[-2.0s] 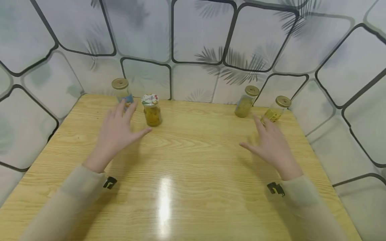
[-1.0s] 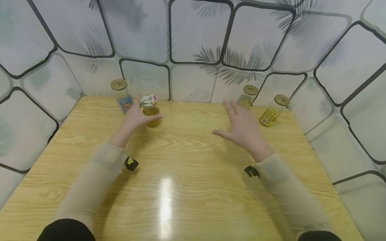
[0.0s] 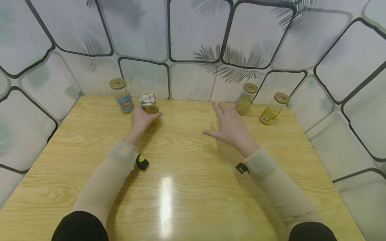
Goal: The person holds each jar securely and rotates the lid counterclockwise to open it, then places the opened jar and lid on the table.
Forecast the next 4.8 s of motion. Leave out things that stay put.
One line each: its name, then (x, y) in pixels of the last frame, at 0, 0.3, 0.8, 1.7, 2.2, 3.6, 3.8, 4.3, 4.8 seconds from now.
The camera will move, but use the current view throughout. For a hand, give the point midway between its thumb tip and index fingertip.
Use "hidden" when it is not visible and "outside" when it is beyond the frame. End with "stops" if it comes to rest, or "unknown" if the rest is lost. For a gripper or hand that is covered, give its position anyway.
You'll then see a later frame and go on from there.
small glass jar of yellow fruit: (152, 112) (154, 112) (170, 112) (194, 128) (195, 129) (198, 129) (198, 129) (197, 126) (196, 126)
white patterned jar lid: (148, 99) (150, 99) (169, 99) (196, 114) (197, 115) (201, 117) (201, 117) (209, 110) (228, 111)
left hand: (154, 108) (158, 109) (174, 112) (199, 126) (201, 126) (202, 130) stops
right hand: (208, 116) (207, 115) (205, 113) (195, 113) (195, 117) (198, 118) (200, 117) (207, 111) (225, 111)

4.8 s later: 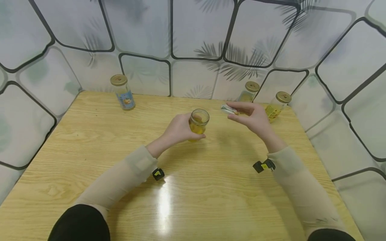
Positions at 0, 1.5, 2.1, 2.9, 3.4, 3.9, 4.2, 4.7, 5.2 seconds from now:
small glass jar of yellow fruit: (198, 124) (197, 125) (197, 125) (213, 114) (235, 106) (242, 108) (242, 114) (243, 117) (244, 123)
white patterned jar lid: (230, 110) (249, 142) (252, 145) (254, 149) (250, 151) stops
left hand: (203, 129) (201, 130) (201, 130) (217, 120) (239, 110) (246, 114) (247, 119) (246, 122) (247, 127)
right hand: (227, 109) (252, 144) (255, 147) (257, 147) (258, 147) (258, 147) (256, 147) (255, 147) (253, 147)

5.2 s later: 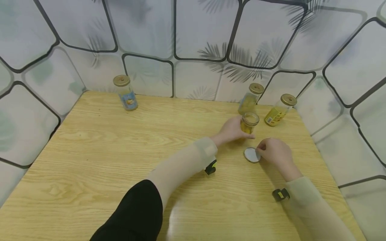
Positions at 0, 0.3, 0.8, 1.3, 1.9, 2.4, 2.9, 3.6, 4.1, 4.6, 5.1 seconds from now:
small glass jar of yellow fruit: (248, 125) (249, 125) (253, 125) stops
left hand: (251, 130) (248, 130) (251, 129) (251, 125) (251, 125) (251, 125) (247, 124) (216, 88) (184, 67) (149, 50) (120, 52)

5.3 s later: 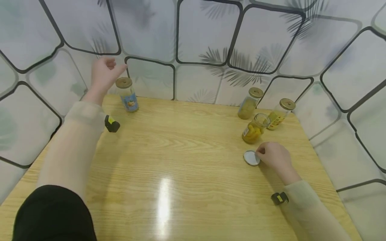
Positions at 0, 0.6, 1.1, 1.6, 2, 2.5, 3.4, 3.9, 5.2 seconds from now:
glass jar with blue label: (128, 98) (128, 98) (128, 98) (130, 98) (130, 98) (130, 98) (130, 92) (145, 82) (189, 120)
gold metal jar lid: (124, 82) (124, 82) (124, 82) (124, 82) (124, 83) (124, 83) (124, 72) (139, 60) (194, 101)
left hand: (119, 60) (125, 79) (132, 90) (133, 96) (133, 96) (132, 98) (134, 90) (149, 83) (197, 125)

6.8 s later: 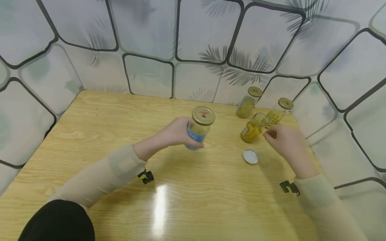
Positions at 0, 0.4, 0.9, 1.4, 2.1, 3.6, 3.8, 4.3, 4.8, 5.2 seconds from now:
gold metal jar lid: (203, 115) (204, 116) (206, 119) (207, 121) (206, 122) (205, 121) (205, 121) (207, 116) (217, 108) (226, 108)
right hand: (264, 135) (263, 105) (236, 95) (208, 117) (204, 123) (207, 126) (208, 126) (211, 118) (221, 101) (227, 97)

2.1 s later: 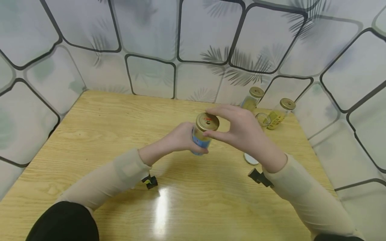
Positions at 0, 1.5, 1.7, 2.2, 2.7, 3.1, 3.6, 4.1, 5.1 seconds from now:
gold metal jar lid: (207, 122) (207, 121) (206, 121) (208, 116) (218, 108) (227, 108) (228, 117) (228, 132) (221, 153)
right hand: (205, 123) (208, 127) (209, 126) (212, 118) (222, 101) (229, 97) (229, 107) (228, 124) (220, 146)

